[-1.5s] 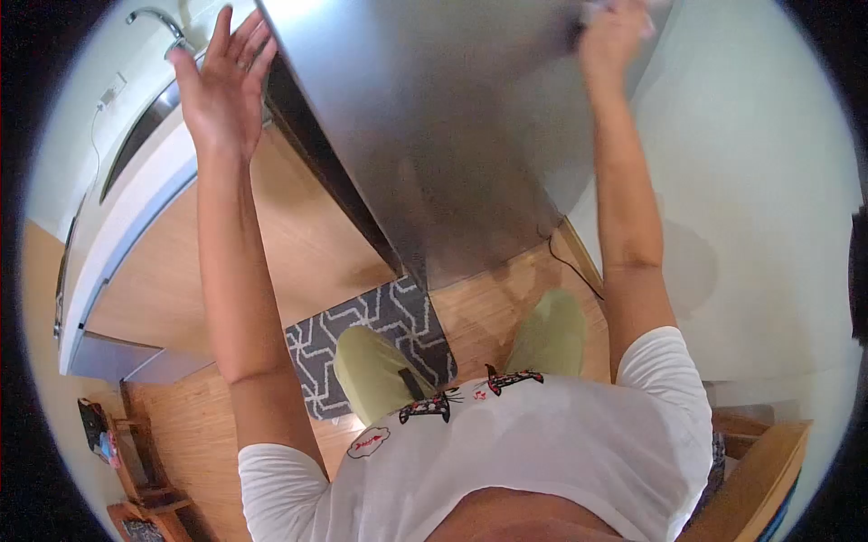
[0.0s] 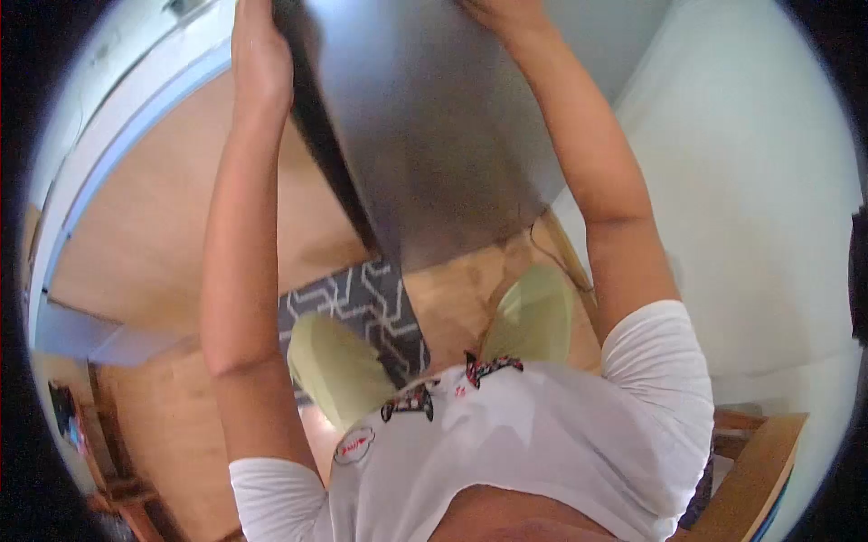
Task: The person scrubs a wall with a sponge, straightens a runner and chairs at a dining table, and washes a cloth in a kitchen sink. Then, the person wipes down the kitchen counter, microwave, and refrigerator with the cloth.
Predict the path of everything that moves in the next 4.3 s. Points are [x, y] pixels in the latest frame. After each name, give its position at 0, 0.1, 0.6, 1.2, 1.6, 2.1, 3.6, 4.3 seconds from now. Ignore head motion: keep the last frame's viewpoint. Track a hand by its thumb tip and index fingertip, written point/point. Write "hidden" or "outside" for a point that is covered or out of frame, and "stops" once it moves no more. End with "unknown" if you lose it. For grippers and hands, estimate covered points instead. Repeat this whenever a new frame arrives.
pink and white cloth: hidden outside [299, 37] [378, 104] [613, 118] hidden [525, 202] [525, 233]
left hand: outside outside [174, 28]/outside [250, 40]/[243, 21] [274, 54]/[230, 30] [217, 73]/[233, 36] [288, 64]/[271, 43] [369, 110]/[306, 69]
right hand: outside outside [299, 77]/[288, 41] [375, 141]/[368, 112] [598, 119]/[606, 104] [359, 78]/[336, 44] [512, 188]/[521, 185] [533, 223]/[533, 219]

